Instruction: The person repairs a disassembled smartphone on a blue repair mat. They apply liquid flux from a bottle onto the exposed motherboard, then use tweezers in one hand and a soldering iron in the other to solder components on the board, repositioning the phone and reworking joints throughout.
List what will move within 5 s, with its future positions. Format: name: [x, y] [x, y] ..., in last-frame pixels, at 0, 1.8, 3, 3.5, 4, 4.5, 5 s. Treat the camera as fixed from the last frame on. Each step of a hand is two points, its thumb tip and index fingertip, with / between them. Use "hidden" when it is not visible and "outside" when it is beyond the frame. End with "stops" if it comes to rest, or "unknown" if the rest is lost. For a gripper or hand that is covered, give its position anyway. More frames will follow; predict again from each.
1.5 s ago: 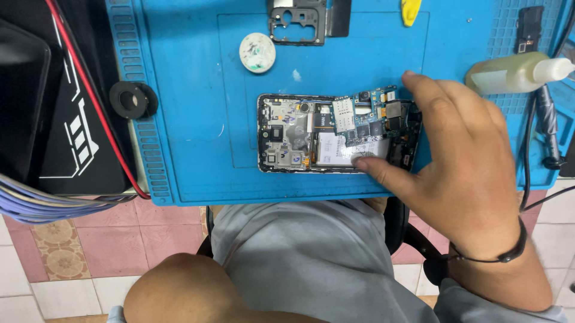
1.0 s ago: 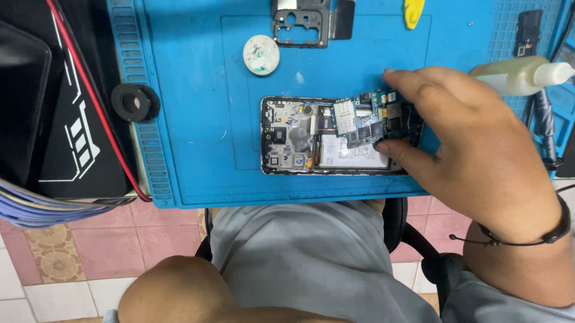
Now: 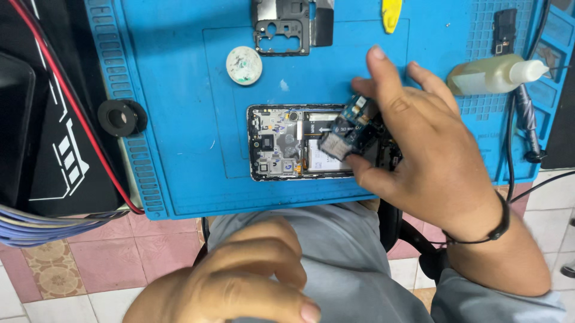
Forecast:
blue phone motherboard: [351, 128] [355, 140] stops
small jar of grey solder paste: [244, 67] [244, 67] [434, 208] [412, 225] [401, 219] [390, 221] [379, 227]
white round jar lid: [243, 65] [243, 65] [435, 206] [434, 228] [421, 222] [405, 223] [386, 229]
green-handled soldering iron: hidden hidden [507, 207] [513, 223] [495, 220] [468, 237] [437, 224]
left hand: outside/[299, 306] [248, 167]/[221, 152] [417, 225]/[454, 185] [386, 256]/[411, 210] [382, 239]/[400, 204] [370, 238]/[394, 203] [360, 253]/[375, 228]
right hand: [356, 165]/[378, 57] outside/[561, 194] [412, 231]/[491, 199] [421, 261]/[493, 229] [409, 256]/[465, 216] [392, 250]/[428, 232] [383, 264]/[419, 208]

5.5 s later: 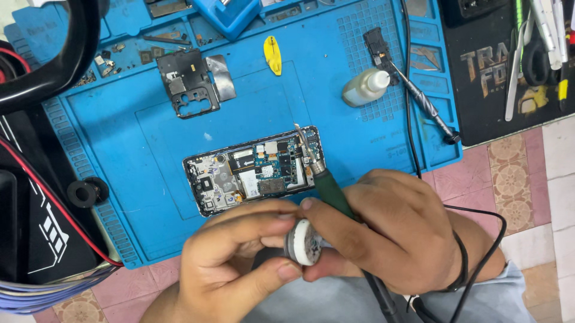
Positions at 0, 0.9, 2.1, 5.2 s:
small jar of grey solder paste: [293, 242] [291, 216] [212, 170] [154, 131]
white round jar lid: [306, 242] [299, 226] [279, 101] [283, 96]
green-handled soldering iron: [346, 220] [336, 218] [301, 106] hidden
left hand: [288, 269]/[288, 225] [278, 231]/[295, 196] [176, 175]/[204, 144] [189, 163]/[123, 135]
right hand: [309, 271]/[314, 209] [302, 256]/[300, 216] [294, 108]/[280, 92] unknown

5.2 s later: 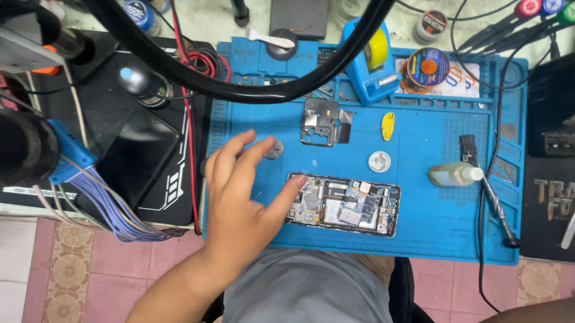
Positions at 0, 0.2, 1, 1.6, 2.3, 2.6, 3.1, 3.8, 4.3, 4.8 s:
green-handled soldering iron: hidden hidden [428, 259] [388, 287] [512, 254] [474, 242] [466, 238] [467, 237] [469, 238] [467, 248]
curved metal tweezers: hidden hidden [354, 237] [338, 266] [193, 176] [221, 192] [228, 191] [228, 191] [226, 195] [235, 255]
left hand: [297, 182]/[270, 145] [332, 233]/[324, 208] [322, 244]/[327, 233] [303, 274]/[320, 251] [256, 166]/[238, 145] [267, 169]/[255, 159] [271, 170]/[259, 161] [270, 168]/[261, 163] [268, 169]/[259, 165] [304, 227]/[290, 211]

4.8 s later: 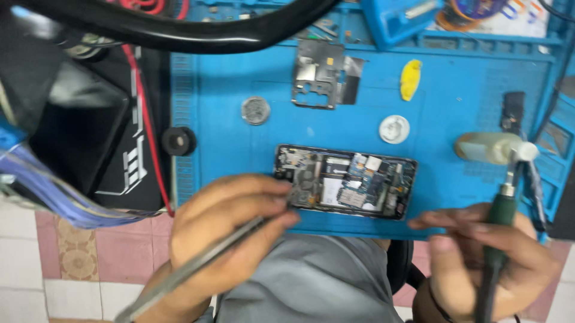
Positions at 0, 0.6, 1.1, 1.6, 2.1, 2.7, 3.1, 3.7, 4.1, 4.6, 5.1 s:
green-handled soldering iron: [496, 240] [444, 252] [449, 248] [444, 249] [486, 233] [476, 247] [472, 246] [535, 275] outside outside [555, 295]
curved metal tweezers: [207, 258] [267, 290] [245, 253] [227, 268] [184, 170] [192, 166] [189, 167] [174, 176] [174, 177] [184, 176] [189, 171]
flux bottle with white nozzle: [492, 148] [492, 148] [492, 148] [492, 148] [492, 148] [492, 148] [492, 148] [492, 148] [487, 151] [533, 72] [520, 73]
left hand: [295, 217]/[276, 201] [334, 272]/[329, 255] [321, 259]/[313, 234] [304, 243]/[297, 227] [242, 149]/[227, 132] [245, 141]/[230, 129] [243, 139]/[230, 130] [232, 143]/[211, 134] [232, 145]/[211, 138] [242, 145]/[219, 134] [244, 146]/[225, 134]
right hand: [436, 235]/[478, 226] [388, 243]/[416, 236] [398, 242]/[429, 229] [392, 235]/[418, 231] [444, 219]/[475, 219] [464, 259]/[479, 222] [464, 266]/[476, 221] [494, 270]/[544, 257] [478, 171]/outside [536, 88]/outside [550, 170]/[564, 145]

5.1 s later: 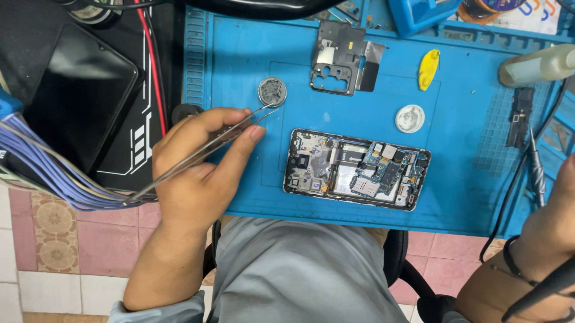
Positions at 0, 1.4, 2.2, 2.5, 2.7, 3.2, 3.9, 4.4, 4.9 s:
green-handled soldering iron: [553, 283] [531, 229] [498, 246] [497, 241] [495, 239] [489, 239] [490, 241] [491, 243] [495, 245]
curved metal tweezers: [199, 153] [195, 160] [261, 238] [264, 256] [284, 265] [265, 256] [273, 230] [300, 244] [293, 256]
left hand: [257, 130]/[239, 115] [259, 140]/[243, 122] [322, 208]/[309, 199] [328, 223]/[321, 219] [337, 239]/[328, 231] [342, 240]/[331, 226] [339, 247]/[331, 229] [351, 270]/[359, 238] [338, 257]/[347, 240]
right hand: [553, 164]/[566, 140] [503, 200]/[525, 176] [479, 244]/[489, 223] [491, 241]/[484, 223] [486, 240]/[482, 222] [475, 235]/[481, 214] [477, 243]/[477, 221] [474, 241]/[476, 220] [479, 244]/[481, 223]

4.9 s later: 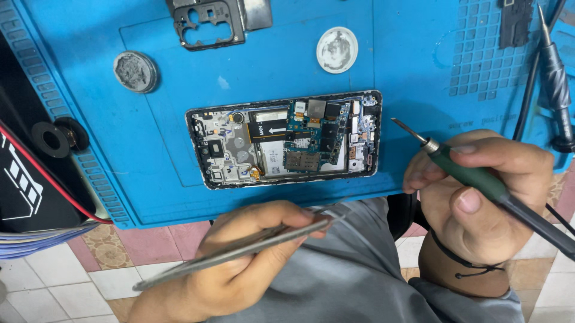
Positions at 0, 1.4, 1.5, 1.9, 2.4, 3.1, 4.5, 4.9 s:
green-handled soldering iron: [490, 188] [493, 203] [489, 207] [483, 209] [468, 211] [453, 204] outside outside
curved metal tweezers: [238, 253] [311, 245] [311, 245] [312, 239] [312, 239] [313, 237] [280, 230] [313, 163]
left hand: [296, 239]/[302, 218] [328, 226]/[310, 224] [328, 226]/[310, 224] [320, 224]/[305, 221] [319, 226]/[303, 222] [313, 231]/[300, 221] [301, 215]/[289, 213] [306, 160]/[300, 146]
right hand: [467, 191]/[472, 161] [471, 207]/[476, 172] [460, 208]/[470, 175] [439, 206]/[458, 181] [425, 208]/[443, 178] [419, 203]/[437, 179] outside outside

